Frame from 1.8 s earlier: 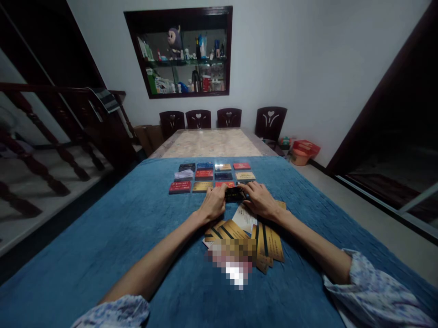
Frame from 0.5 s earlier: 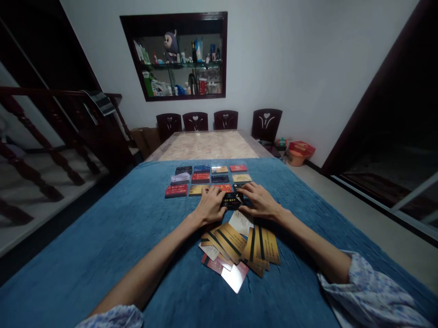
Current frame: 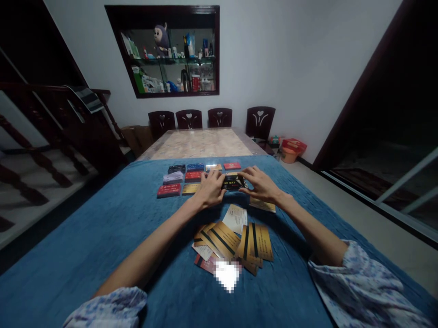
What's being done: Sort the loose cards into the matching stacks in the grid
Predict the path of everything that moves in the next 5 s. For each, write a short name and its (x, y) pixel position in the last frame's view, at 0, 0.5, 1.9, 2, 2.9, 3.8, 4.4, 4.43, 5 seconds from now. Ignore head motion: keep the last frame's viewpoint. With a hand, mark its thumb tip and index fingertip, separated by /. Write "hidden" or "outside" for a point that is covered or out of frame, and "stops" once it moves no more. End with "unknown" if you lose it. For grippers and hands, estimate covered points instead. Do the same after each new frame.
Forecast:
gold card with black stripe: (259, 241) (259, 241) (259, 241) (259, 241) (260, 239) (261, 232) (258, 224) (258, 224) (255, 211)
left hand: (225, 191)/(228, 178) (229, 188)/(231, 180) (229, 191)/(233, 186) (227, 191)/(232, 186) (245, 235)/(265, 234) (252, 236)/(253, 229) (257, 229)/(250, 226) (257, 228)/(250, 226) (242, 214)/(252, 207)
right hand: (240, 189)/(234, 176) (246, 186)/(239, 176) (245, 190)/(240, 182) (244, 190)/(240, 182) (262, 203)/(258, 206) (263, 218)/(260, 219) (262, 230)/(265, 231) (262, 231)/(265, 231) (269, 217)/(264, 219)

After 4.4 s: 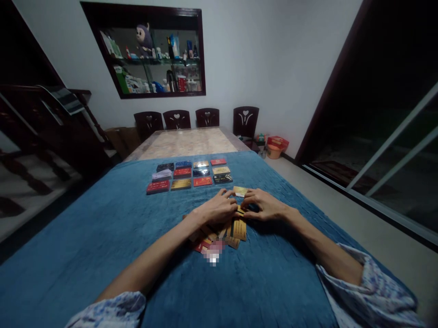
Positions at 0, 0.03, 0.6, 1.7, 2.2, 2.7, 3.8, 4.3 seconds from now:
gold card with black stripe: (240, 211) (240, 211) (238, 200) (235, 195) (234, 193) (225, 191) (187, 187) (179, 184)
left hand: (239, 215)/(233, 213) (238, 214)/(233, 213) (226, 203)/(235, 197) (223, 200)/(231, 193) (220, 198)/(229, 189) (212, 199)/(219, 184) (178, 194)/(185, 183) (171, 191)/(178, 184)
right hand: (242, 215)/(245, 215) (242, 215)/(245, 215) (249, 204)/(245, 206) (246, 201)/(237, 190) (244, 197)/(238, 187) (235, 195)/(231, 185) (198, 191)/(197, 184) (190, 189)/(190, 184)

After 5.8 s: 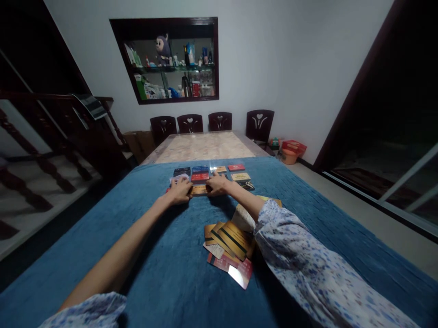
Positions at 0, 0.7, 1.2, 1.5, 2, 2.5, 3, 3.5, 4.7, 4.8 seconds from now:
left hand: (190, 197)/(193, 190) (198, 190)/(203, 187) (220, 194)/(227, 193) (235, 196)/(241, 198) (254, 203)/(256, 203) (259, 208)/(258, 207) (253, 203)/(261, 204) (253, 199)/(264, 193) (256, 203)/(261, 190) (256, 203)/(261, 190)
right hand: (209, 196)/(208, 190) (231, 184)/(229, 186) (253, 193)/(253, 196) (268, 198)/(267, 200) (275, 209)/(273, 203) (275, 210)/(271, 205) (276, 200)/(273, 202) (279, 199)/(271, 193) (275, 203)/(272, 187) (275, 203)/(272, 187)

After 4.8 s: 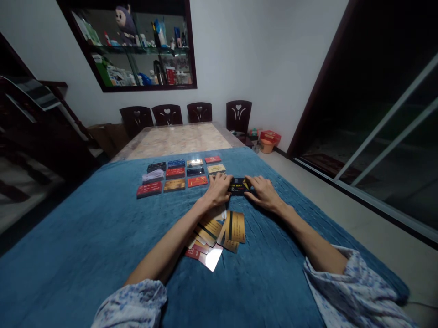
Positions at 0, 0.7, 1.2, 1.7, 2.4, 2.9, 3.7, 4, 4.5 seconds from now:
black card with pale yellow back: (240, 186) (229, 178) (217, 176) stops
gold card with black stripe: (236, 226) (236, 226) (236, 226) (236, 226) (236, 226) (236, 226) (236, 226) (238, 230) (243, 233)
left hand: (229, 194)/(234, 181) (221, 186)/(224, 175) (211, 183)/(213, 175) (210, 184)/(211, 180) (211, 185)/(214, 179) (209, 188)/(215, 184) (221, 226)/(235, 216) (221, 229)/(245, 227) (225, 229)/(243, 225)
right hand: (246, 192)/(244, 178) (236, 184)/(232, 172) (227, 180)/(222, 171) (225, 183)/(221, 175) (226, 182)/(222, 177) (226, 182)/(223, 173) (236, 196)/(234, 196) (241, 199)/(237, 201) (240, 201)/(236, 203)

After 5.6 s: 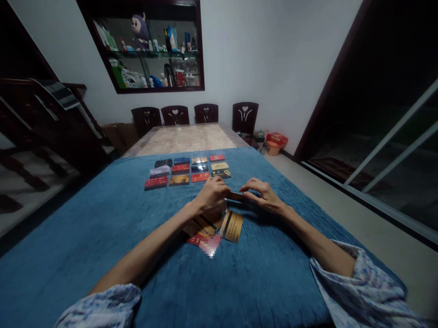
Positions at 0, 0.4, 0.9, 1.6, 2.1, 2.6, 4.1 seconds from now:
gold card with black stripe: (236, 197) (234, 194) (232, 194) (219, 190) (206, 190) (185, 182) (178, 180)
left hand: (226, 193)/(231, 195) (221, 194)/(228, 190) (219, 196)/(227, 188) (210, 196)/(215, 185) (197, 199)/(200, 187) (178, 191)/(182, 181) unknown
right hand: (242, 194)/(238, 195) (242, 196)/(235, 191) (240, 198)/(231, 188) (228, 198)/(224, 183) (213, 196)/(210, 184) (194, 188)/(195, 183) (187, 187)/(187, 182)

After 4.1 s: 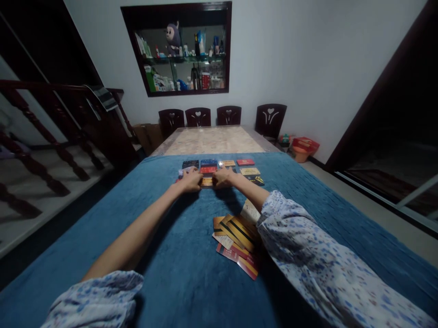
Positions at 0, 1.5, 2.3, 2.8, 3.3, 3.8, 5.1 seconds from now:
gold card with black stripe: (243, 230) (250, 232) (233, 215) (227, 212) (223, 213) hidden (229, 212)
bunch of gold striped cards: (225, 228) (222, 216) (215, 207) (212, 210) (209, 210) hidden (185, 210)
right hand: (215, 190)/(214, 184) (247, 208)/(244, 207) (238, 228)/(233, 210) (235, 226)/(229, 214) (234, 227)/(225, 210) (238, 224)/(241, 215) (237, 223)/(233, 217)

